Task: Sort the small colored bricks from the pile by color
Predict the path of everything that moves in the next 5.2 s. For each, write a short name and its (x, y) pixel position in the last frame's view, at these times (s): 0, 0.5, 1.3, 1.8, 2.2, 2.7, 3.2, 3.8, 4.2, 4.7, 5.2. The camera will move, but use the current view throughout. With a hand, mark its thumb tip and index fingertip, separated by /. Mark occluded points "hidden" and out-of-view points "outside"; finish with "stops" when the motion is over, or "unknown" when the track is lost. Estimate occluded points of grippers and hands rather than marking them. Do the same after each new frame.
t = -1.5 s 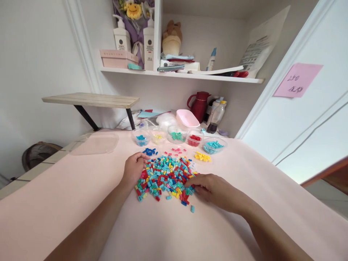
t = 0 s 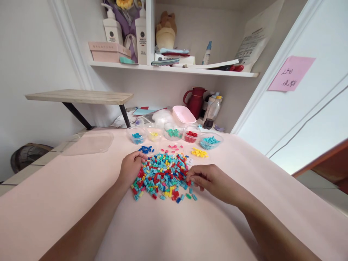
right hand: (195, 178)/(191, 185) (212, 174)/(209, 180) (208, 184)/(202, 182) (209, 186)/(202, 186) (203, 179)/(198, 176) (200, 174)/(193, 171) (195, 179)/(190, 179) (192, 184)/(187, 185) (192, 185)/(186, 185) (192, 187)/(185, 190) (191, 187)/(186, 190)

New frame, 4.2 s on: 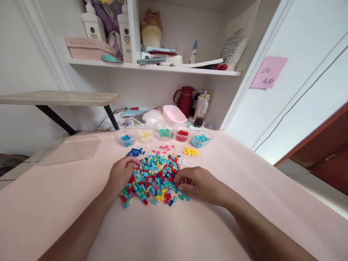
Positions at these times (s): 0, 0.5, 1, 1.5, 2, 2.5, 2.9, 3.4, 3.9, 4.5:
right hand: (184, 186)/(177, 187) (183, 189)/(177, 192) (183, 188)/(177, 192) (182, 189)/(177, 192) (182, 189)/(177, 191) (182, 189)/(177, 192) (181, 189)/(176, 192) (181, 191)/(177, 193) (181, 194)/(176, 193) (180, 200)/(173, 196)

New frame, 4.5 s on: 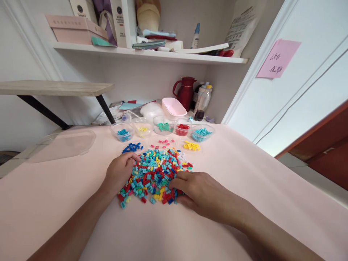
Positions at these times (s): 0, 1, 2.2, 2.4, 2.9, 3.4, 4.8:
left hand: (131, 162)/(139, 162) (126, 159)/(133, 155) (129, 159)/(135, 157) (129, 159)/(135, 157) (129, 159)/(135, 158) (130, 160)/(137, 157) (131, 160)/(138, 161)
right hand: (181, 198)/(173, 193) (194, 184)/(189, 182) (188, 195)/(179, 187) (187, 199)/(180, 188) (189, 197)/(187, 194) stops

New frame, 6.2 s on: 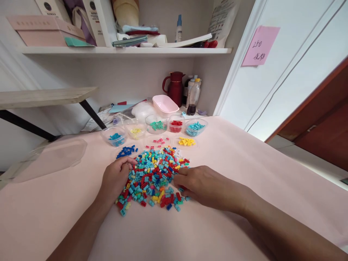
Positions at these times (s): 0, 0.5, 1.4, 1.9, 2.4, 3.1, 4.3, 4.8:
left hand: (127, 166)/(135, 165) (128, 167)/(136, 164) (128, 166)/(137, 163) (128, 166)/(137, 162) (127, 166)/(137, 163) (128, 167)/(136, 164) (127, 167)/(136, 165) (117, 165)/(125, 160)
right hand: (185, 193)/(183, 192) (187, 190)/(184, 192) (189, 190)/(186, 194) (189, 190)/(185, 194) (187, 190)/(185, 194) (186, 194)/(185, 194) (180, 186)/(176, 190) (188, 176)/(186, 179)

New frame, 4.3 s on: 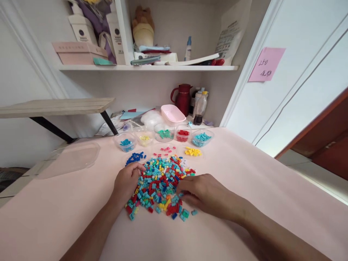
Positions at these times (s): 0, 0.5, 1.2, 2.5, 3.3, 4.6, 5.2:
small light blue brick: hidden hidden (183, 197) (202, 133) hidden hidden hidden
left hand: (137, 172)/(145, 171) (129, 169)/(135, 165) (131, 171)/(138, 168) (130, 170)/(136, 167) (130, 171)/(138, 167) (131, 172)/(138, 167) (132, 172)/(140, 170)
right hand: (187, 196)/(183, 198) (195, 186)/(192, 189) (192, 197)/(187, 202) (204, 129)/(200, 132) (200, 241)/(186, 242) (183, 180)/(182, 181) (190, 196)/(190, 193)

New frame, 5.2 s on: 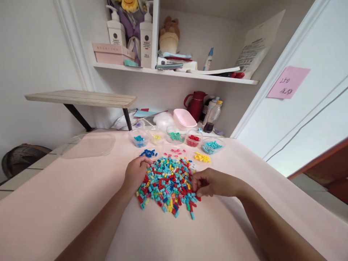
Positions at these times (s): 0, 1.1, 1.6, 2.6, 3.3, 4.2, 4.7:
right hand: (199, 196)/(198, 194) (194, 196)/(197, 191) (193, 193)/(197, 191) (191, 190)/(195, 190) (188, 188)/(193, 190) stops

